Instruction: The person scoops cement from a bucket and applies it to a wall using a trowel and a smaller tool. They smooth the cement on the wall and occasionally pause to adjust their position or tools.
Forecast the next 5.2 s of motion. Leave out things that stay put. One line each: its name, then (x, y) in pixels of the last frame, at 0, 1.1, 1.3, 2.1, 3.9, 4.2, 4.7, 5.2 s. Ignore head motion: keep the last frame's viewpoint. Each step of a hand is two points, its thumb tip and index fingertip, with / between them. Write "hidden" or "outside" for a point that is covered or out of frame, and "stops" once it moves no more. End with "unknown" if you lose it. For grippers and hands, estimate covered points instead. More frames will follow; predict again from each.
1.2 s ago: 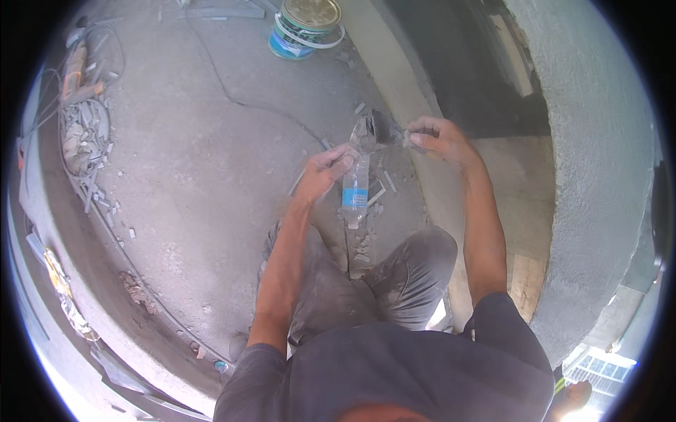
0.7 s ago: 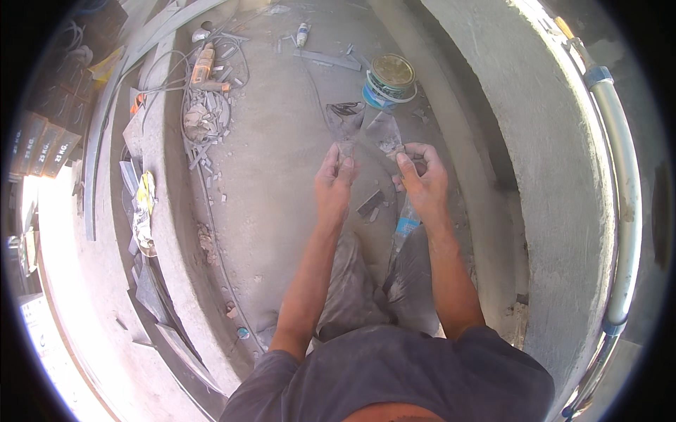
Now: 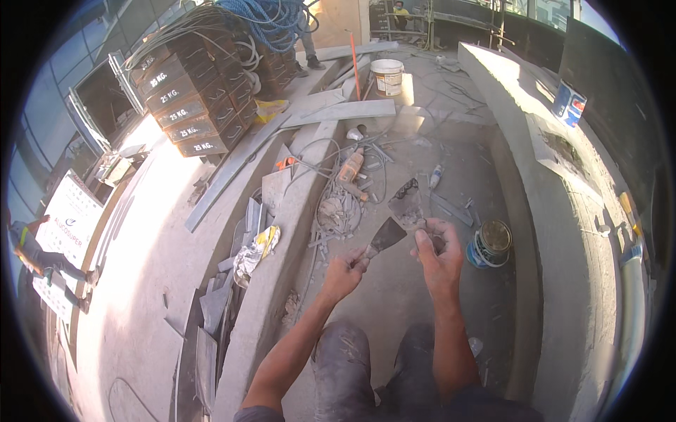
wide putty knife: (381, 241) (439, 164) (452, 129) (535, 142) (525, 93) (505, 80) (465, 50) (399, 28)
narrow dark putty knife: (412, 214) (489, 135) (546, 153) (600, 199) (591, 193) (560, 141) (495, 41) (439, 23)
left hand: (367, 261)/(365, 245) (402, 161)/(420, 163) (423, 134)/(436, 136) (522, 127)/(514, 137) (518, 81)/(520, 98) (500, 72)/(500, 88) (455, 43)/(459, 56) (389, 29)/(394, 36)
right hand: (420, 233)/(424, 224) (502, 157)/(502, 138) (552, 165)/(555, 153) (620, 211)/(614, 216) (608, 205)/(604, 207) (568, 149)/(568, 151) (513, 55)/(510, 40) (438, 19)/(445, 29)

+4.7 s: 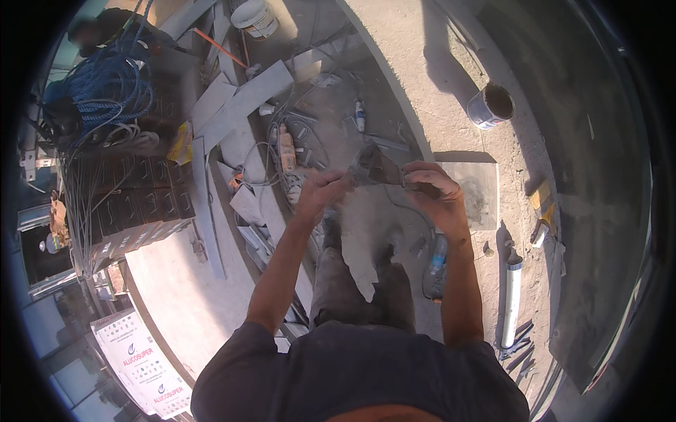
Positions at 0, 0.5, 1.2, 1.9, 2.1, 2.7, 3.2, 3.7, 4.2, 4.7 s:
wide putty knife: (359, 172) (258, 97) (284, 55) (277, 49) (278, 54) (293, 64) (265, 95) (266, 85) (304, 57) (340, 64)
narrow dark putty knife: (392, 174) (308, 96) (286, 34) (291, 28) (304, 37) (335, 81) (298, 56) (243, 48) (339, 47) (371, 68)
left hand: (350, 183)/(356, 181) (255, 122)/(261, 112) (275, 76)/(274, 65) (263, 60)/(270, 57) (266, 64)/(273, 63) (285, 72)/(293, 71) (268, 103)/(272, 102) (268, 94)/(270, 93) (302, 62)/(305, 63) (330, 68)/(332, 66)
right hand: (410, 199)/(409, 179) (310, 113)/(319, 102) (289, 35)/(292, 28) (302, 31)/(297, 26) (315, 38)/(310, 33) (340, 74)/(342, 78) (305, 61)/(304, 59) (254, 49)/(252, 54) (344, 49)/(341, 55) (368, 76)/(375, 70)

